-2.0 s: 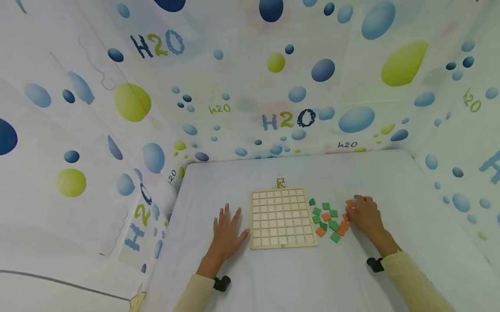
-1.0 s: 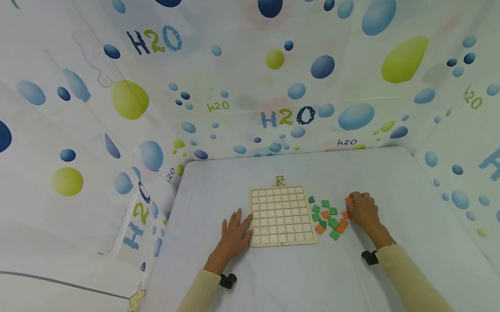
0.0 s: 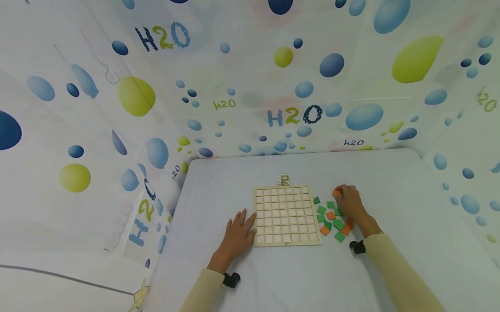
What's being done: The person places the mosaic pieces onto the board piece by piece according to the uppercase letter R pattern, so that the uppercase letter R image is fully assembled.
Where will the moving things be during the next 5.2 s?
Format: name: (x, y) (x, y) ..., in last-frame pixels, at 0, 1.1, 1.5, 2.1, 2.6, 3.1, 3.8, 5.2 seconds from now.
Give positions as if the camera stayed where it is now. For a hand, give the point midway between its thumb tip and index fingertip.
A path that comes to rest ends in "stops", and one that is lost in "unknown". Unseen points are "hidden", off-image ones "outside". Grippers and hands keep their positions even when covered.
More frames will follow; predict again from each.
orange square tile: (337, 193) (290, 191) (278, 197) stops
right hand: (330, 193) (283, 191) (271, 195) (268, 198) (268, 199) (271, 201) (317, 200) (325, 201)

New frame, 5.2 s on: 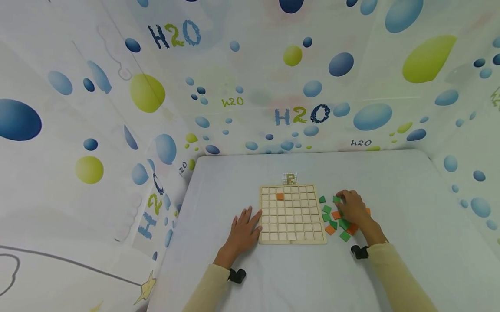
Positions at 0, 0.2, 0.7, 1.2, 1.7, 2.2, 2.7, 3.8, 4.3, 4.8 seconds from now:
green square tile: (337, 199) (336, 198) (331, 194) (318, 190) (297, 193) (289, 195) stops
right hand: (331, 200) (329, 198) (324, 193) (310, 190) (289, 193) (283, 195) (281, 197) (320, 202) (360, 212) (358, 211)

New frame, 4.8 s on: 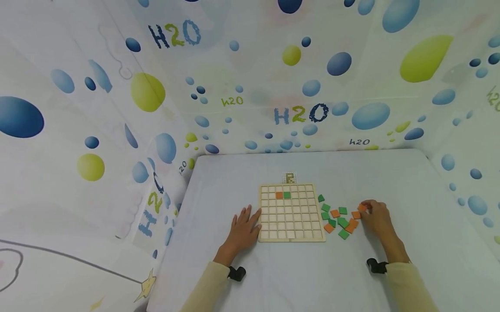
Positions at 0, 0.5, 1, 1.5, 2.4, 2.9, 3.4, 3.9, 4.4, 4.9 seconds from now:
orange square tile: (362, 208) (360, 207) (354, 201) (342, 197) (320, 190) (298, 193) stops
right hand: (357, 209) (354, 208) (347, 202) (336, 196) (313, 189) (291, 191) (289, 194) (289, 196) (304, 191) (313, 199)

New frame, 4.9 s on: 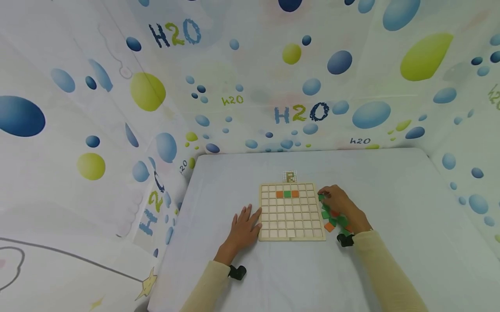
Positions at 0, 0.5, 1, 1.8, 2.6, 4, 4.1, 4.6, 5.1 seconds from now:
green cut-corner tile: (321, 197) (324, 195) (326, 194) (324, 192) (311, 192) (303, 194) stops
right hand: (314, 198) (318, 194) (318, 194) (317, 192) (303, 191) (296, 196) (296, 195) (320, 198) (338, 205)

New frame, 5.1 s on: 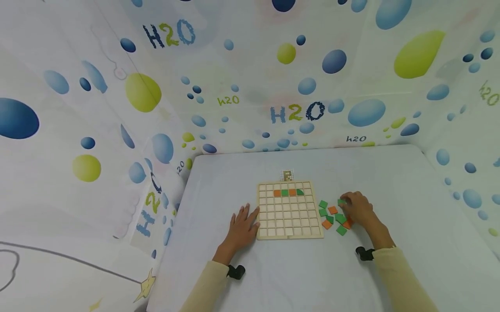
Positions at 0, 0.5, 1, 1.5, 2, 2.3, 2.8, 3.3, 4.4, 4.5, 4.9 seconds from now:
green square tile: (341, 203) (341, 203) (339, 201) (330, 196) (318, 194) (303, 194) (283, 201) (280, 199) stops
right hand: (335, 203) (333, 203) (332, 202) (322, 196) (311, 193) (295, 193) (276, 201) (273, 200) (288, 195) (295, 193) (322, 196)

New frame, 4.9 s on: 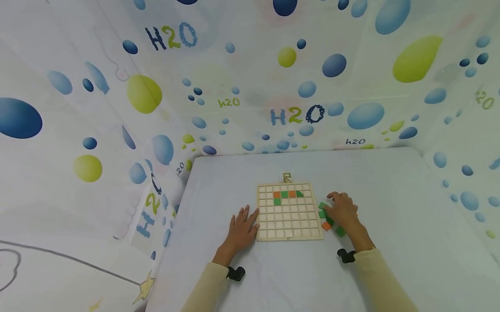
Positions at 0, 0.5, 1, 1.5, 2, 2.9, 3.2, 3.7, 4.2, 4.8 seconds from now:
green square tile: (323, 205) (323, 205) (326, 201) (324, 199) (311, 197) (303, 200) stops
right hand: (320, 203) (318, 204) (318, 202) (316, 199) (303, 197) (295, 202) (295, 202) (301, 201) (328, 208) (326, 209)

